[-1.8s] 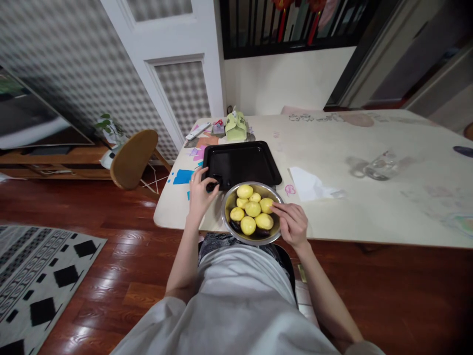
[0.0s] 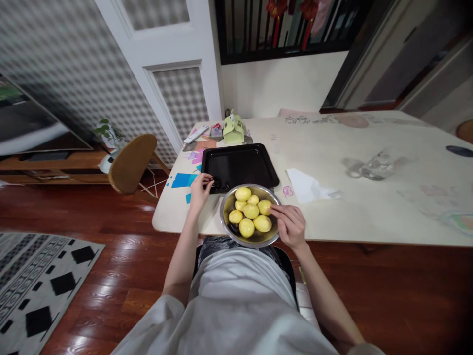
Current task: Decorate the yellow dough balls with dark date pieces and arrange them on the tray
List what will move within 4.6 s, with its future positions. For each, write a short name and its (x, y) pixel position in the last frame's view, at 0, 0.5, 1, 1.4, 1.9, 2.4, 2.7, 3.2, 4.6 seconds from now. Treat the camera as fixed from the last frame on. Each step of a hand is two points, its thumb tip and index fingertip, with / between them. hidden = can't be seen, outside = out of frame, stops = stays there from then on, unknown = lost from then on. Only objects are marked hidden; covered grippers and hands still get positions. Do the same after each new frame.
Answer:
steel bowl: (251, 216) (251, 215) (252, 215) (251, 215) (250, 215) (253, 215) (253, 215) (251, 214) (263, 185)
yellow dough ball: (247, 228) (247, 228) (247, 228) (247, 228) (247, 228) (247, 228) (247, 228) (247, 228) (259, 197)
yellow dough ball: (243, 194) (243, 194) (243, 194) (243, 194) (243, 194) (243, 194) (243, 194) (243, 194) (247, 168)
yellow dough ball: (262, 224) (262, 224) (262, 224) (262, 224) (262, 224) (262, 224) (262, 224) (262, 224) (274, 191)
yellow dough ball: (236, 217) (236, 217) (236, 217) (236, 217) (236, 217) (236, 217) (236, 217) (236, 217) (244, 190)
small yellow dough ball: (240, 204) (240, 204) (240, 204) (240, 204) (240, 204) (240, 204) (240, 204) (240, 204) (250, 179)
yellow dough ball: (251, 211) (251, 211) (251, 211) (251, 211) (251, 211) (251, 211) (251, 211) (251, 211) (262, 182)
yellow dough ball: (265, 207) (265, 207) (265, 207) (265, 207) (265, 207) (265, 207) (265, 207) (265, 207) (275, 176)
small yellow dough ball: (253, 199) (253, 199) (253, 199) (253, 199) (253, 199) (253, 199) (253, 199) (253, 199) (258, 172)
dark date piece: (234, 229) (234, 229) (234, 226) (233, 226) (216, 185) hidden hidden hidden hidden
dark date piece: hidden hidden hidden hidden (235, 226) (226, 216) (221, 211) (213, 202) hidden
left hand: (213, 181)/(212, 180) (227, 206)/(230, 201) (236, 229)/(236, 229) (235, 227)/(237, 228) (214, 187)/(217, 186) (238, 228)/(238, 227) (237, 225)/(236, 219) (213, 201)/(210, 202) (231, 183)/(232, 181)
right hand: (279, 219)/(266, 211) (279, 219)/(267, 210) (280, 219)/(267, 211) (279, 219)/(267, 210) (279, 219)/(266, 211) (279, 219)/(266, 211) (278, 219)/(266, 212) (278, 219)/(266, 212) (285, 179)/(284, 176)

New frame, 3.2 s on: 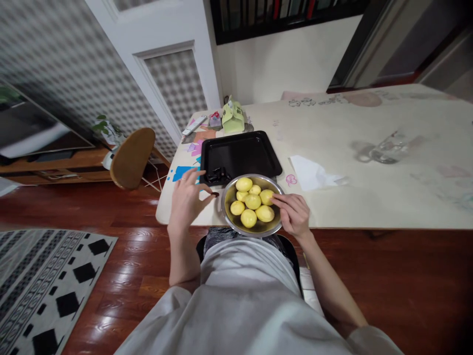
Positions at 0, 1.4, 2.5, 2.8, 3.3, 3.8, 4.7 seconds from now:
steel bowl: (253, 205) (266, 174) (256, 140) (255, 140) (268, 134) (276, 168) (249, 206)
yellow dough ball: (248, 218) (262, 187) (237, 167) (237, 167) (237, 167) (236, 168) (233, 169)
yellow dough ball: (244, 184) (248, 157) hidden hidden (228, 160) stops
yellow dough ball: (265, 213) (277, 180) (253, 167) stops
yellow dough ball: (237, 207) (247, 180) hidden hidden (240, 162) stops
small yellow dough ball: (242, 195) (251, 169) hidden hidden (221, 157) stops
yellow dough ball: (253, 201) (263, 171) hidden hidden (255, 156) stops
yellow dough ball: (267, 197) (276, 165) hidden hidden (249, 148) stops
small yellow dough ball: (255, 189) (263, 160) (249, 131) (247, 133) (221, 149) stops
left hand: (214, 193)/(211, 195) (232, 175)/(233, 172) (234, 175)/(234, 171) (234, 175)/(234, 171) (234, 175)/(234, 171) (234, 174)/(234, 171) (235, 173)/(237, 164)
right hand: (281, 209)/(268, 202) (288, 167)/(287, 164) (267, 125)/(267, 123) (267, 125)/(267, 123) (280, 117)/(280, 117) (290, 142)/(292, 141) (274, 201)/(262, 193)

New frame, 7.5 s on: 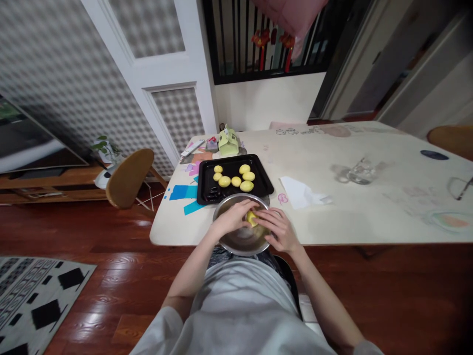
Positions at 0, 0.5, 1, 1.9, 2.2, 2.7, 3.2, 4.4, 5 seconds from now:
yellow dough ball: (252, 218) (254, 221) (254, 219) (254, 220) (255, 220) (239, 231) stops
yellow dough ball: (225, 181) (225, 181) (226, 181) (244, 211) (246, 208) (248, 210) (246, 213) (235, 215) (235, 215)
left hand: (251, 227)/(263, 209) (243, 200)/(247, 191) (224, 189)/(229, 179) (244, 219)/(247, 208) (245, 214)/(248, 206) (251, 215)/(255, 209) (242, 234)/(251, 209) (247, 191)/(253, 184) (243, 191)/(248, 182)

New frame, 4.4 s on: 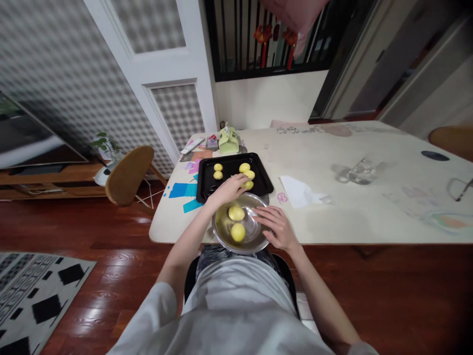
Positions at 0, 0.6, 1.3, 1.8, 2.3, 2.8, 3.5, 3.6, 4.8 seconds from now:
yellow dough ball: (248, 184) (243, 184) (251, 217) (251, 213) stops
yellow dough ball: (236, 180) (236, 180) (236, 180) (236, 180) (237, 180) (236, 179) (253, 230) stops
left hand: (246, 189)/(253, 182) (243, 189)/(248, 181) (250, 223)/(259, 214) (253, 219)/(255, 208) (235, 184)/(241, 177) (236, 185)/(241, 176) (254, 239)/(256, 223) (254, 238)/(255, 225) (222, 184)/(225, 177)

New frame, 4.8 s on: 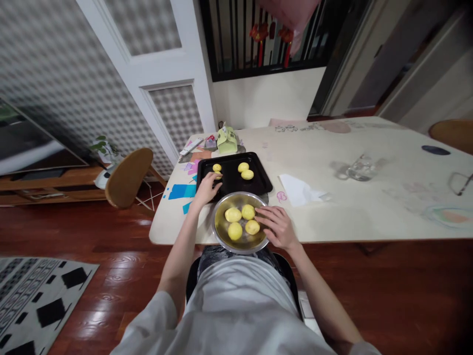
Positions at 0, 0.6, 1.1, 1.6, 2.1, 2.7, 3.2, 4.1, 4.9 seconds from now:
yellow dough ball: (252, 227) (252, 227) (252, 227) (252, 227) (252, 227) (252, 227) (252, 227) hidden (242, 236)
small yellow dough ball: (218, 176) (217, 177) (239, 202) (239, 203) (232, 206) stops
yellow dough ball: (248, 175) (248, 175) (248, 175) (248, 175) (248, 175) (246, 175) (254, 176) (248, 229) (241, 217)
left hand: (221, 184)/(224, 177) (215, 180)/(221, 175) (239, 207)/(242, 199) (238, 214)/(243, 196) (237, 218)/(241, 205) (238, 228)/(248, 220) (234, 239)/(249, 239) (231, 235)/(241, 236) (235, 232)/(240, 233)
right hand: (262, 229)/(253, 219) (261, 228)/(252, 220) (262, 227)/(252, 219) (262, 227)/(253, 220) (272, 211)/(261, 208) (250, 179)/(242, 173) (255, 181)/(250, 172) (247, 238)/(242, 222) (246, 223)/(241, 211)

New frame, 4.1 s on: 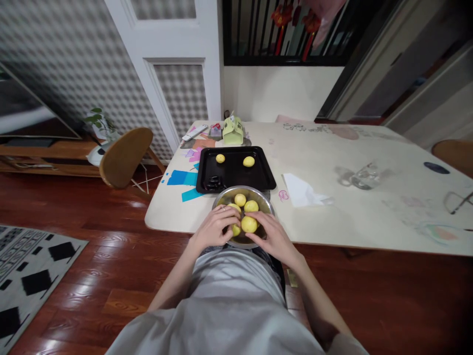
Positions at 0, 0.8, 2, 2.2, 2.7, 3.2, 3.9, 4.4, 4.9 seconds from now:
yellow dough ball: (235, 229) hidden (233, 219) stops
yellow dough ball: (251, 206) (251, 206) hidden hidden (255, 222) stops
small yellow dough ball: (240, 199) (240, 199) (240, 199) (240, 199) (240, 199) (240, 199) (254, 206) stops
yellow dough ball: (249, 224) (243, 211) stops
left hand: (231, 228)/(240, 230) (235, 225)/(239, 226) (236, 220)/(237, 206) (235, 221)/(237, 206) (243, 219)/(247, 209) stops
right hand: (246, 232)/(243, 216) (247, 218)/(243, 205) (247, 218)/(238, 210) (248, 217)/(237, 210) (254, 220)/(251, 212) (258, 225)/(251, 217) (259, 211)/(245, 199) (258, 214)/(245, 199) (262, 215)/(257, 205)

